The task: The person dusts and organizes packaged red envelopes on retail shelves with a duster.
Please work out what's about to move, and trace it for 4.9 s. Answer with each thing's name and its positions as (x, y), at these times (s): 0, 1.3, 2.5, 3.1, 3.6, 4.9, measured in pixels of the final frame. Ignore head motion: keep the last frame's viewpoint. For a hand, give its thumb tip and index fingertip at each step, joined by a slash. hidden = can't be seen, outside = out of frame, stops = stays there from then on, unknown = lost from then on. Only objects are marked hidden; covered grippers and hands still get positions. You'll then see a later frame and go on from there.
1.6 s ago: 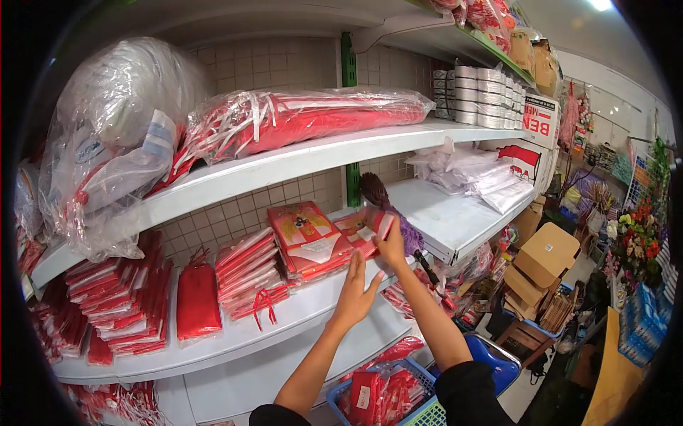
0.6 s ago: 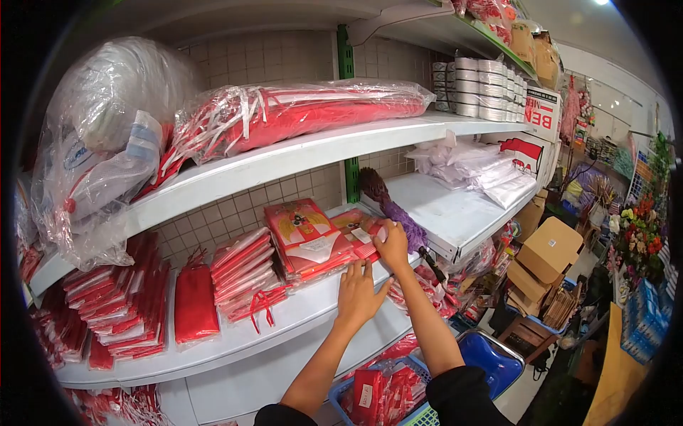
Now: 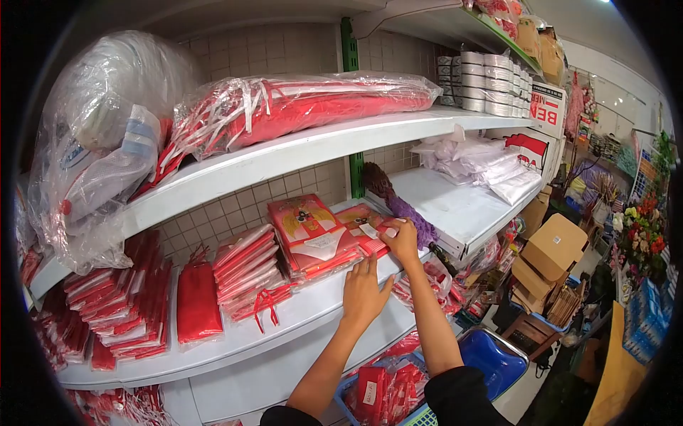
red flag pack with white handwritten size label: (370, 392) (374, 396) (386, 402) (405, 397) (432, 374) (388, 368)
purple and brown feather duster: (398, 207) (398, 207) (398, 207) (398, 207) (398, 207) (431, 242)
left hand: (394, 277)/(371, 256) (378, 404)/(376, 392) (357, 399)/(364, 395) (392, 401)/(391, 375) (390, 409)/(394, 361) (371, 405)/(375, 374)
right hand: (380, 234)/(384, 226) (407, 395)/(407, 392) (407, 404)/(403, 401) (426, 406)/(418, 401) (435, 403)/(454, 364) (450, 324)/(461, 307)

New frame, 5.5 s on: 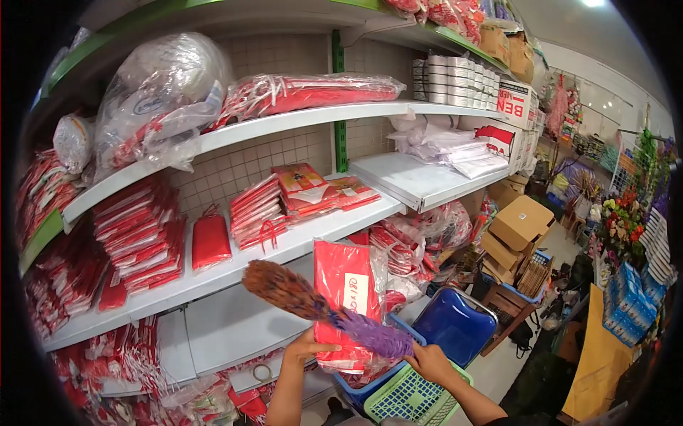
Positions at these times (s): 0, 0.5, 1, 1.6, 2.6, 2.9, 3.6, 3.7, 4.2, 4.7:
red flag pack with white handwritten size label: (346, 301) (321, 324) (276, 312) (253, 317) (312, 345) (303, 348) (263, 315) (267, 316) (273, 318) (282, 325)
purple and brown feather duster: (341, 317) (358, 276) (269, 337) (267, 342) (349, 271) (360, 283) (322, 288) (309, 293) (245, 365) (282, 326)
left hand: (338, 349)/(340, 322) (313, 369)/(312, 338) (274, 362)/(268, 332) (242, 346)/(238, 325) (291, 375)/(275, 347) (302, 401)/(277, 350) (240, 349)/(248, 345) (241, 349)/(249, 345) (238, 352)/(250, 348) (246, 355)/(257, 344)
right hand: (405, 351)/(408, 337) (384, 349)/(389, 339) (339, 388)/(344, 376) (328, 402)/(340, 401) (332, 354)/(333, 339) (324, 334)/(329, 323) (334, 373)/(341, 364) (333, 378)/(341, 370) (324, 398)/(332, 389) (331, 398)/(336, 384)

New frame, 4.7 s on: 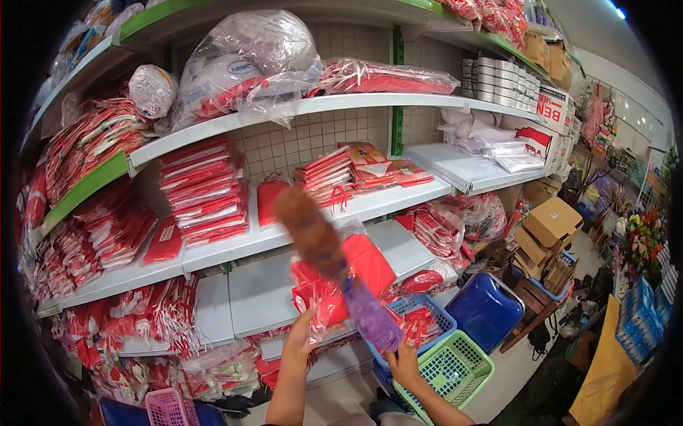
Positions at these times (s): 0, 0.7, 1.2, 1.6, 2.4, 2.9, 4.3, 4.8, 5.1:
red flag pack with white handwritten size label: (350, 277) (334, 297) (327, 293) (338, 301) (315, 302) (280, 312) (214, 308) stops
purple and brown feather duster: (347, 280) (406, 282) (369, 265) (359, 266) stops
left hand: (311, 305)/(321, 295) (310, 306)/(323, 301) (316, 299)/(323, 300) (320, 320)/(322, 304) (267, 299)/(263, 283) (244, 314)/(238, 291) (221, 331)/(215, 316) (261, 357)/(259, 341) (302, 388)/(302, 380)
right hand: (383, 353)/(388, 340) (398, 335)/(395, 339) (366, 292)/(370, 284) (370, 281)/(351, 290) (357, 314)/(350, 307) (320, 310)/(316, 309) (220, 329)/(218, 315) (289, 364)/(285, 350) (391, 415)/(393, 409)

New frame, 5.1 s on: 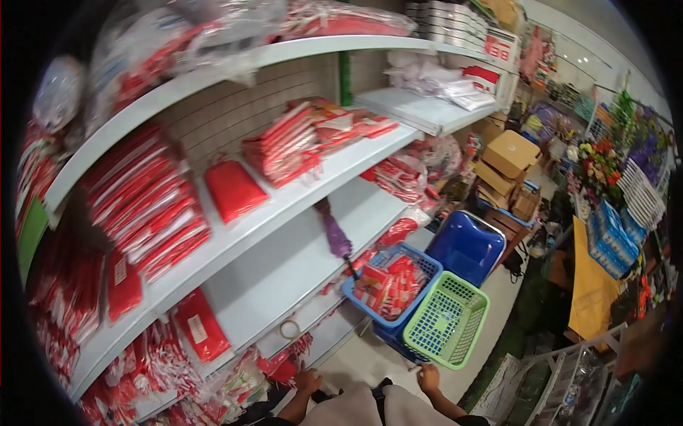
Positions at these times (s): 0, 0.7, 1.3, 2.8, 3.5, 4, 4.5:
purple and brown feather duster: (334, 232) (334, 232) (334, 232) (334, 232) (354, 236) (341, 305) (388, 250)
red packet with gold emblem print: (372, 284) (372, 284) (371, 282) (340, 280) (293, 274) (344, 266) (363, 277)
left hand: (321, 377)/(317, 369) (370, 317)/(357, 303) (380, 318)/(359, 297) (310, 281)/(329, 266) (271, 279)/(281, 265) (323, 282)/(336, 270) (345, 285)/(361, 259)
right hand: (420, 373)/(418, 367) (434, 318)/(438, 311) (378, 281)/(379, 269) (366, 243)/(368, 244) (378, 274)/(380, 279) (417, 307)/(416, 294) (442, 304)/(442, 294)

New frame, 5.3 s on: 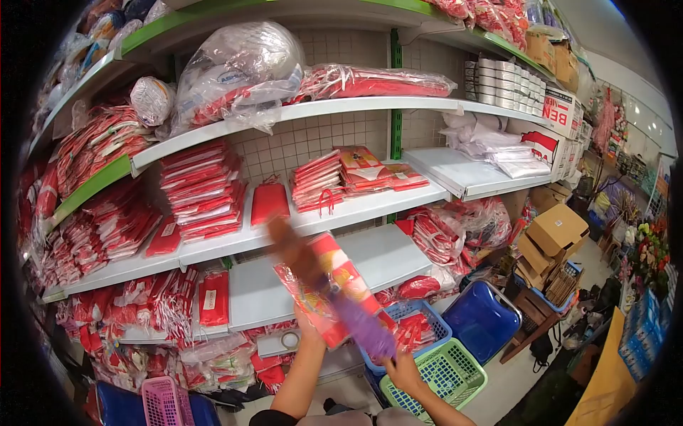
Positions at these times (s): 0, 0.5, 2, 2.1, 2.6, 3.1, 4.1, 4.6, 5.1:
purple and brown feather duster: (336, 298) (360, 286) (343, 305) (364, 299) (320, 327) (373, 293) (361, 263) stops
red packet with gold emblem print: (333, 285) (322, 297) (340, 297) (329, 310) (336, 296) (335, 308) (324, 292) (332, 283) (371, 270)
left hand: (294, 296)/(309, 281) (297, 292)/(317, 277) (328, 294)/(355, 291) (323, 295)/(350, 291) (315, 298)/(341, 294) (319, 301)/(343, 297) (303, 284)/(322, 282) (314, 266)/(332, 266) (345, 256)/(343, 246)
right hand: (383, 360)/(388, 351) (399, 356)/(403, 342) (390, 364)/(399, 352) (391, 369)/(399, 358) (388, 365)/(395, 355) (398, 362)/(403, 363) (376, 293)/(381, 287) (368, 279)/(374, 269) (392, 289)/(391, 265)

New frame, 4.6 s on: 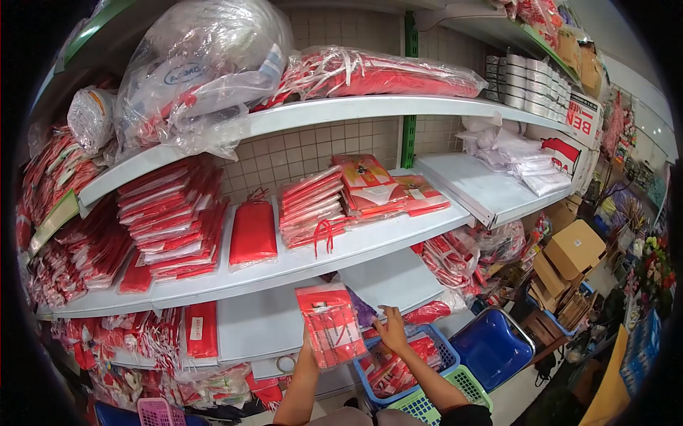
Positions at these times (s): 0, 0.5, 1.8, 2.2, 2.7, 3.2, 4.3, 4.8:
red packet with gold emblem print: (331, 324) (382, 329) (442, 176) (419, 182) (418, 185) (415, 185) (423, 193) (423, 193)
left hand: (310, 310)/(331, 309) (348, 320)/(346, 300) (419, 192)/(406, 174) (430, 224)/(419, 202) (431, 233)/(420, 218) (435, 241)/(422, 218) (372, 383)/(375, 375) (369, 397)/(365, 380)
right hand: (374, 322)/(381, 309) (406, 355)/(407, 327) (462, 206)/(464, 186) (437, 192)/(442, 180) (440, 195)/(439, 186) (433, 190)/(435, 186) (436, 365)/(437, 364) (403, 388)/(402, 385)

